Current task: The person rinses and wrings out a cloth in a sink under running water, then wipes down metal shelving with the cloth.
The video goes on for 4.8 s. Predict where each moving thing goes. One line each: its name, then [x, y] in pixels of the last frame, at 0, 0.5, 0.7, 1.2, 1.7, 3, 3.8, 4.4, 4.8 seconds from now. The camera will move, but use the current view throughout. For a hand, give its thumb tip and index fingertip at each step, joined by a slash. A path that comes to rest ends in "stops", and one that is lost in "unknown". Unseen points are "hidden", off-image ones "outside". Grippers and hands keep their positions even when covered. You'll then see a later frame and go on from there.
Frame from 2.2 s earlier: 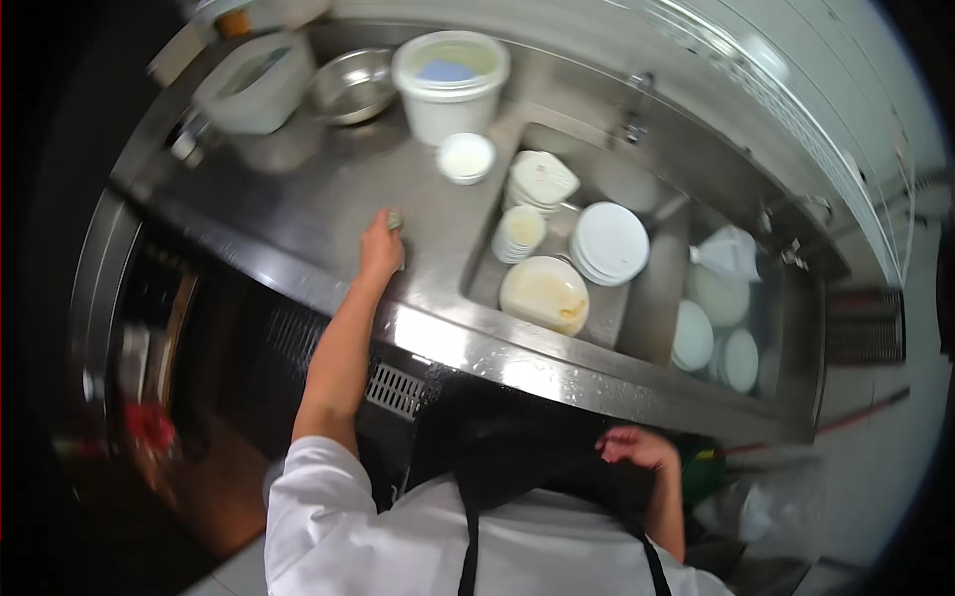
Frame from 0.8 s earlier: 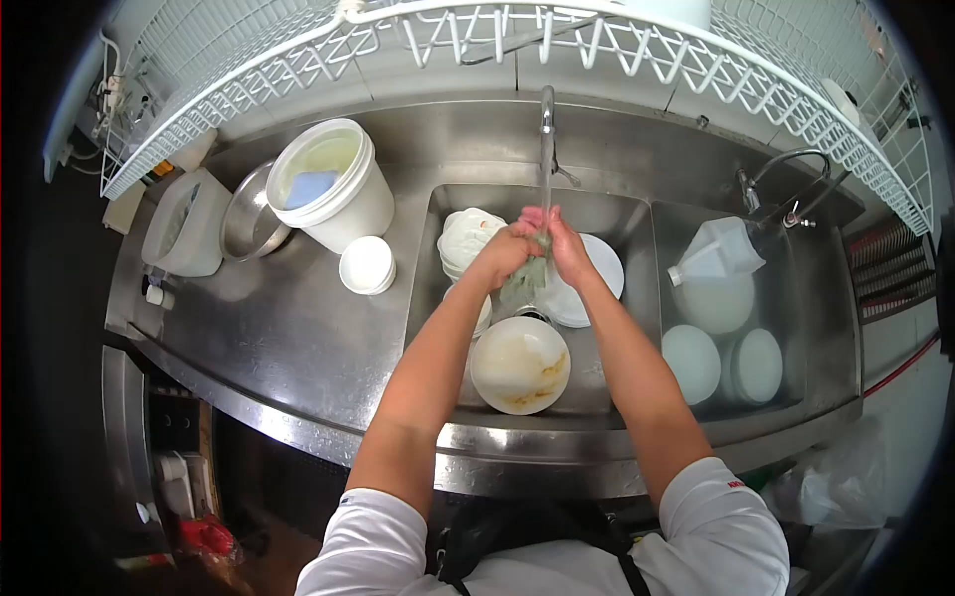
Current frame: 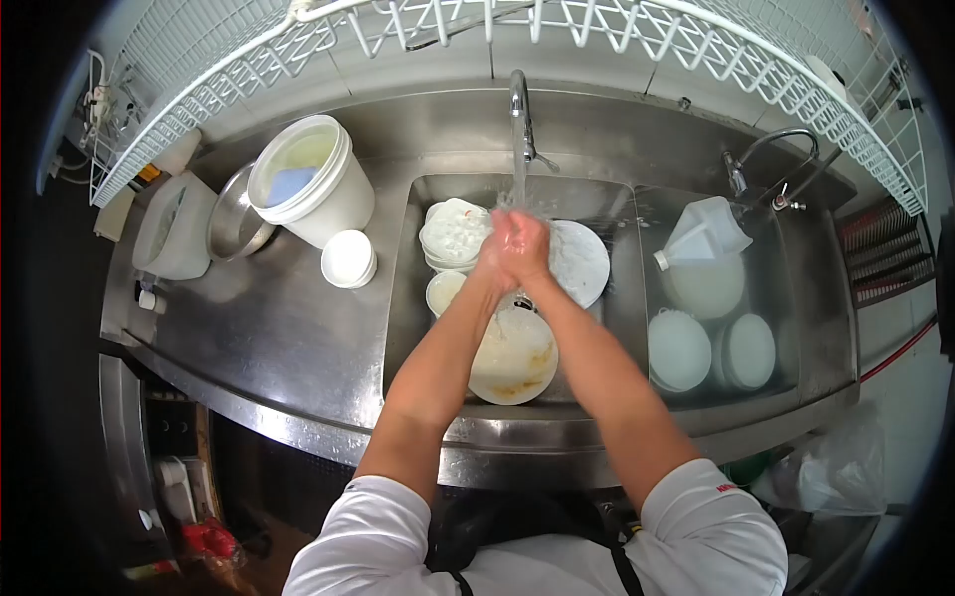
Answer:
pale green cloth: [503, 274] [501, 282] [513, 266] [518, 251] [547, 282] [516, 273] [486, 287] [476, 320] [519, 302]
left hand: [507, 222]/[528, 223] [522, 236]/[519, 228] [507, 257]/[502, 244] [514, 205]/[514, 207] [521, 253]/[532, 262] [502, 262]/[531, 257] [463, 270]/[477, 272] [501, 343]/[492, 341] [544, 317]/[537, 306]
right hand: [496, 213]/[503, 222] [514, 228]/[507, 219] [519, 243]/[519, 238] [526, 246]/[526, 242] [502, 244]/[506, 258] [521, 282]/[519, 268] [508, 264]/[477, 254] [452, 270]/[455, 283] [530, 302]/[572, 285]

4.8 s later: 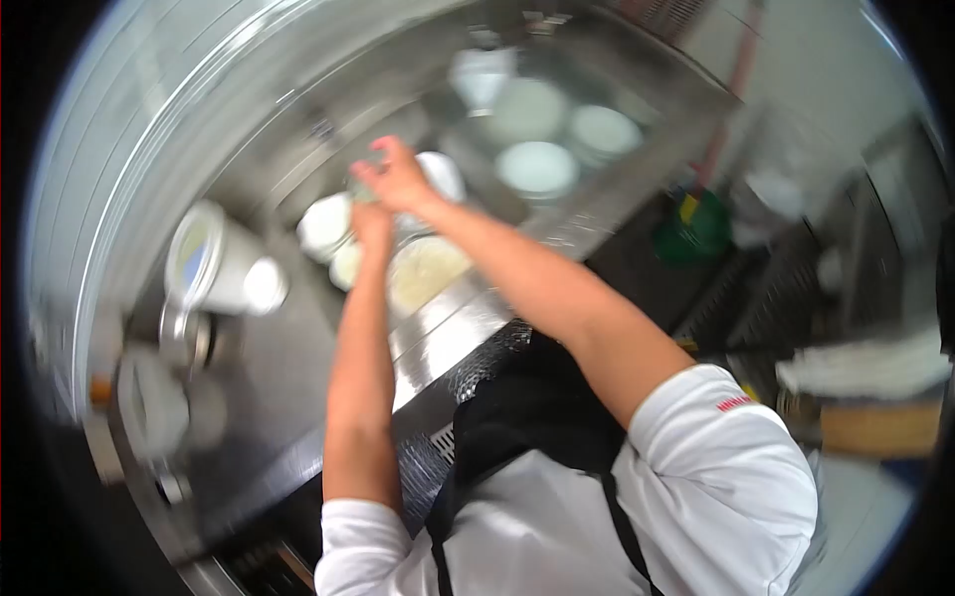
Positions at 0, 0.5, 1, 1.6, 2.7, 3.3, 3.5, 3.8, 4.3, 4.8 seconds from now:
pale green cloth: [363, 189] [703, 187] [730, 269] [738, 248] [733, 257] [738, 254] [739, 252] [722, 276] stops
clear spray bottle: hidden hidden hidden hidden [751, 273] [751, 273] [751, 273] [751, 273] [755, 275] [769, 263]
left hand: [393, 193]/[387, 194] [674, 194]/[670, 164] [724, 214]/[716, 205] [707, 251]/[699, 247] [703, 189]/[707, 175] [704, 203]/[706, 182] stops
right hand: [354, 169]/[377, 147] [693, 177]/[692, 181] [723, 271]/[723, 286] [735, 264]/[730, 272] [717, 262]/[730, 262] [728, 252]/[736, 250] [726, 256]/[733, 253] [709, 284]/[715, 287] [751, 273]/[753, 286] [770, 262]/[776, 267]

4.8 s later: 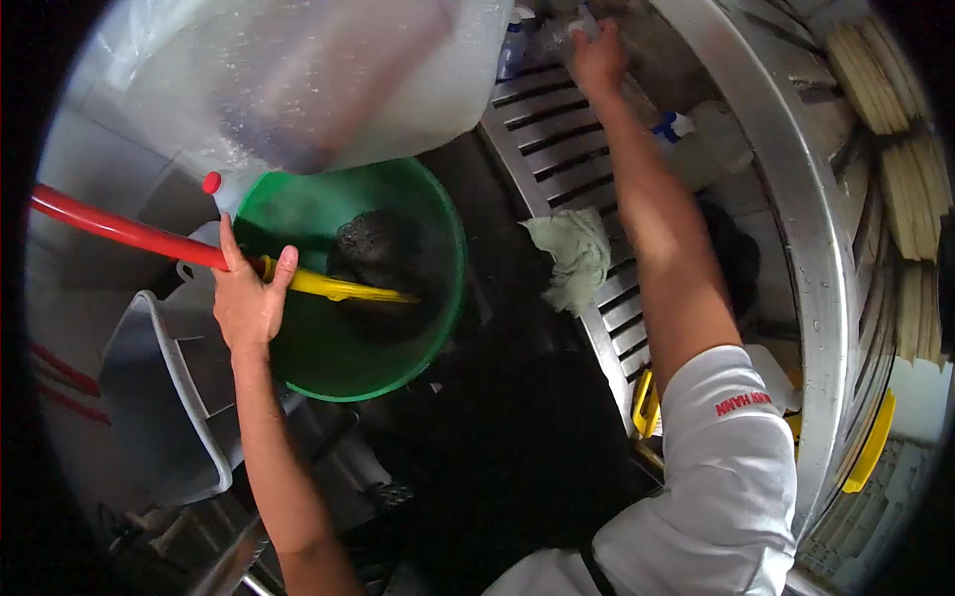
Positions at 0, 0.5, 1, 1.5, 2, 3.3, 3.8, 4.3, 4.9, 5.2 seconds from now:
pale green cloth: [571, 255] [571, 255] [564, 242] [555, 135] [568, 95] [523, 130] [522, 134] [527, 135] [536, 140] [536, 141]
clear spray bottle: [576, 37] [553, 33] [543, 52] stops
right hand: [575, 32]/[596, 25] [559, 30]/[584, 15] [554, 267]/[568, 232] [569, 96]/[590, 82] [553, 112]/[561, 100] [496, 154]/[494, 141] [493, 168]/[496, 149] stops

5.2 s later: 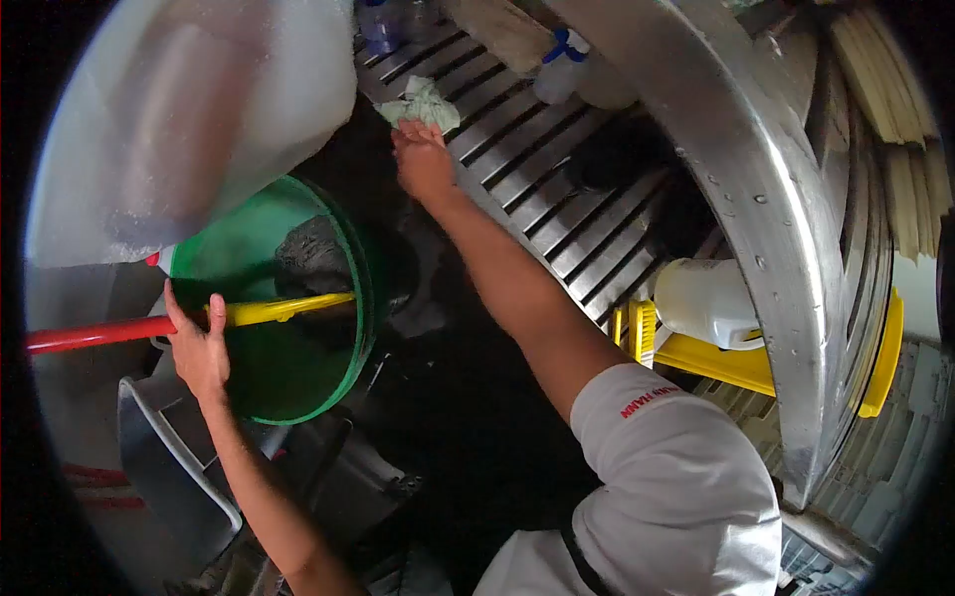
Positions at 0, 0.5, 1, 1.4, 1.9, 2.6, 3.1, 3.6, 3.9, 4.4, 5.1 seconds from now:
pale green cloth: [421, 107] [426, 120] [428, 137] [402, 89] [452, 133] [572, 167] [529, 185] [535, 162] [492, 136] [513, 215] [410, 79]
right hand: [397, 153]/[394, 134] [424, 153]/[418, 128] [433, 164]/[421, 138] [383, 118]/[372, 105] [466, 159]/[452, 145] [552, 190]/[553, 174] [518, 209]/[522, 190] [516, 184]/[513, 161] [484, 147]/[475, 128] [501, 251]/[487, 222] [373, 102]/[372, 71]

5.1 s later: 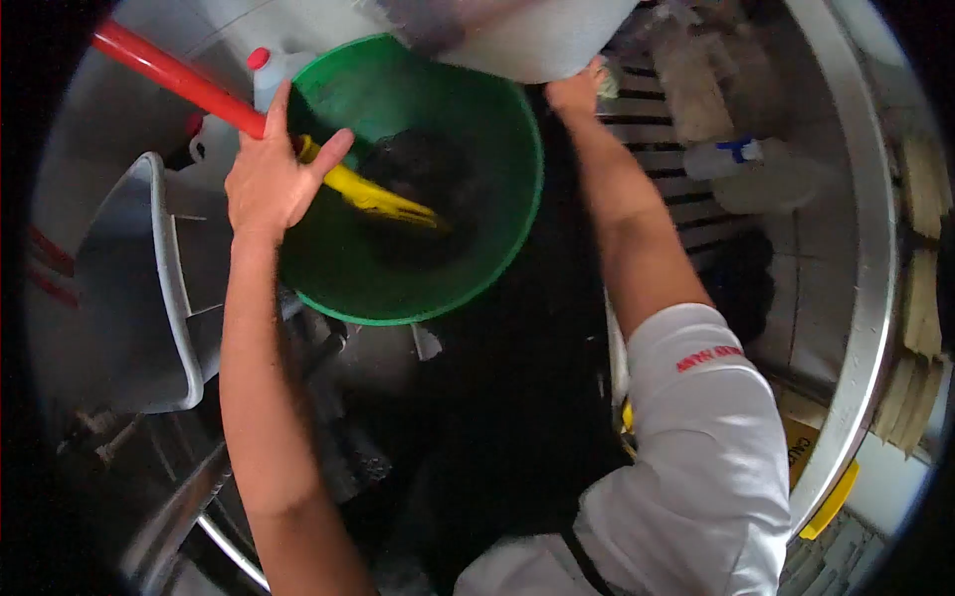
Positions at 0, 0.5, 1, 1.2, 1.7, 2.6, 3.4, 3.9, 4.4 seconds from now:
pale green cloth: [600, 79] [609, 150] [632, 364] [622, 372] [635, 328] [685, 268] [677, 295] [633, 332] [628, 359]
yellow scrub brush: [652, 397] [652, 397] [652, 397] [652, 397] [666, 332] [746, 291] stops
right hand: [557, 74]/[573, 48] [586, 178]/[600, 150] [603, 398]/[612, 380] [606, 404]/[608, 391] [645, 349]/[650, 331] [660, 255]/[675, 238] [648, 291]/[664, 279] [609, 342]/[631, 327] [604, 369]/[626, 357]

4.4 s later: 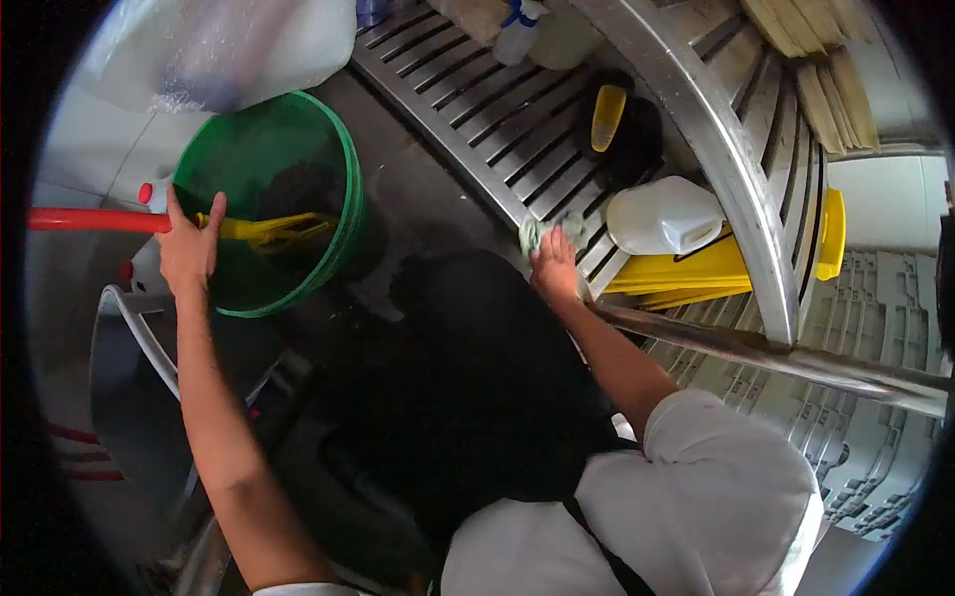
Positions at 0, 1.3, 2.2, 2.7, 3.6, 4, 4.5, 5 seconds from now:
pale green cloth: [549, 234] [609, 230] [609, 200] [621, 198] [630, 228] [632, 238] [579, 264] [568, 246]
white plastic jug: [664, 216] [674, 201] [684, 183] stops
right hand: [534, 254]/[547, 234] [618, 224]/[639, 225] [587, 218]/[588, 205] [606, 208]/[613, 192] [611, 212]/[631, 222] [606, 244]/[614, 243] [552, 284]/[559, 261] [551, 276]/[556, 251]

